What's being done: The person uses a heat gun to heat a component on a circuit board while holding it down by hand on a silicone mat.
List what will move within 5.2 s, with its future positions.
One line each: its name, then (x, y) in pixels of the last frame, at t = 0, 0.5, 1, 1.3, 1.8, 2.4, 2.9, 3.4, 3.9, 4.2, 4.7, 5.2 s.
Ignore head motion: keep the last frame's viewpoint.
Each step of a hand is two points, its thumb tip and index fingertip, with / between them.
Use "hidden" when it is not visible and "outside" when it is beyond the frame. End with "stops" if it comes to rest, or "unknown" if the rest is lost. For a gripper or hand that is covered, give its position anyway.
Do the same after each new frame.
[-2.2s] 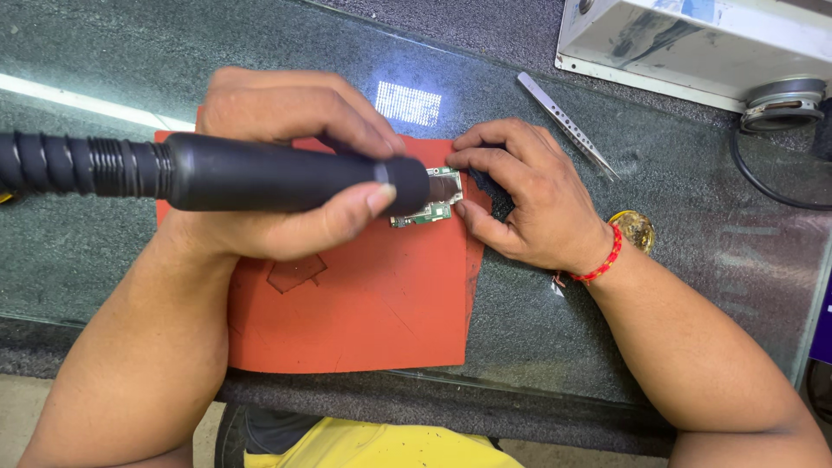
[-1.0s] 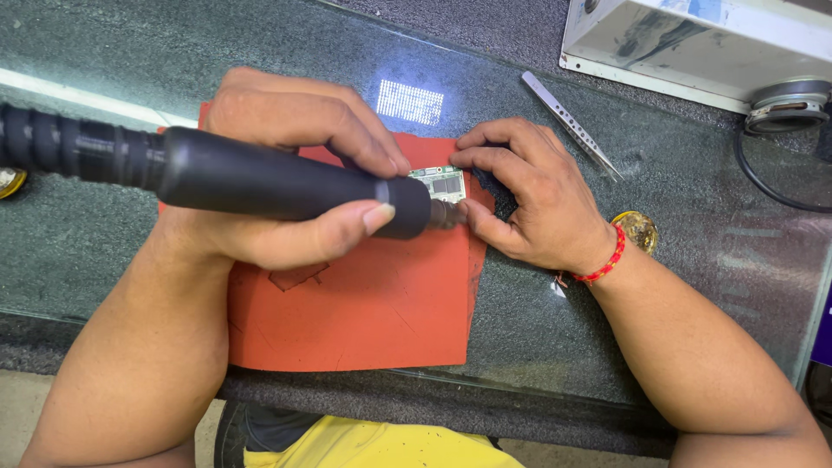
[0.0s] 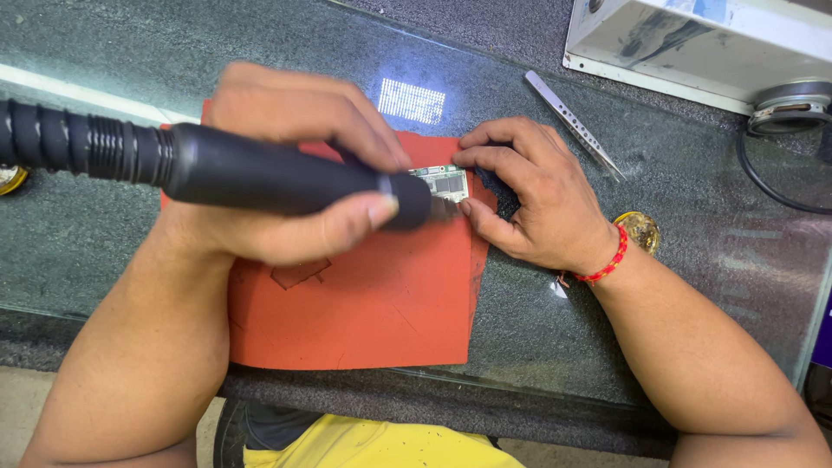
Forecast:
black heat gun: (291, 181) (293, 164) (285, 162) (284, 169) (288, 164) (290, 165) (282, 160) (274, 156) (279, 156) (293, 169) (287, 166) (282, 165)
left hand: (385, 190)/(369, 153) (391, 169)/(372, 130) (387, 166)/(369, 130) (389, 170)/(367, 137) (381, 173)/(363, 139) (384, 171)/(366, 138) (378, 172)/(361, 138) (374, 170)/(358, 131) (386, 162)/(369, 121) (389, 177)/(373, 136) (384, 182)/(368, 142) (388, 184)/(371, 143)

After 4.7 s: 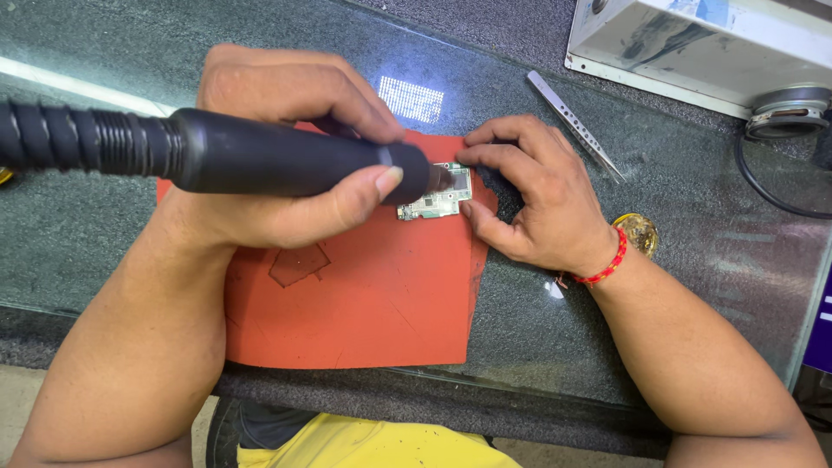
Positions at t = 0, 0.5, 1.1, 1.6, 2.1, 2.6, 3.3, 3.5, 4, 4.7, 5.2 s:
black heat gun: (291, 161) (288, 160) (295, 169) (280, 156) (284, 148) (289, 154) (301, 176) (299, 174) (303, 175) (290, 151) (291, 155)
left hand: (390, 178)/(374, 138) (396, 181)/(377, 139) (384, 189)/(377, 148) (386, 169)/(378, 128) (387, 152)/(373, 116) (391, 170)/(374, 126) (393, 208)/(381, 166) (393, 191)/(381, 150) (394, 193)/(385, 150) (393, 162)/(371, 128) (394, 175)/(380, 131)

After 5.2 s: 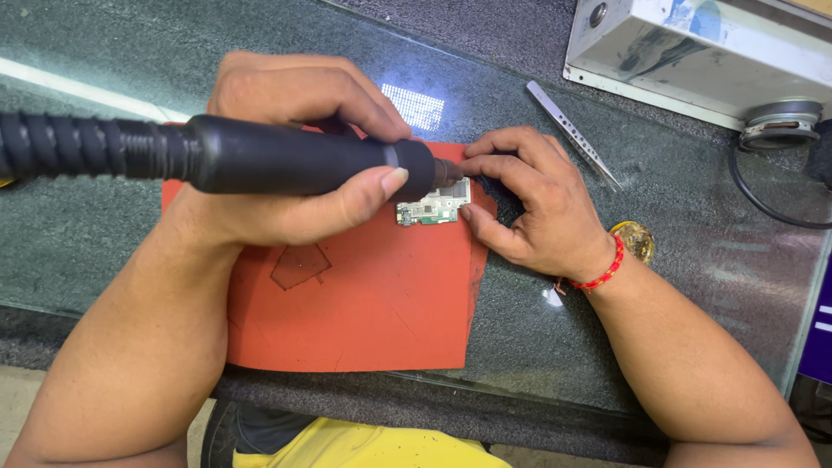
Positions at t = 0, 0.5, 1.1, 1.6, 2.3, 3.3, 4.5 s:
black heat gun: (302, 161) (303, 168) (288, 174) (284, 158) (306, 182) (302, 169) (298, 159)
left hand: (401, 181)/(387, 138) (395, 187)/(386, 146) (386, 176)/(375, 144) (384, 207)/(377, 174) (387, 215)/(381, 177) (410, 170)/(388, 146) (388, 183)/(378, 154)

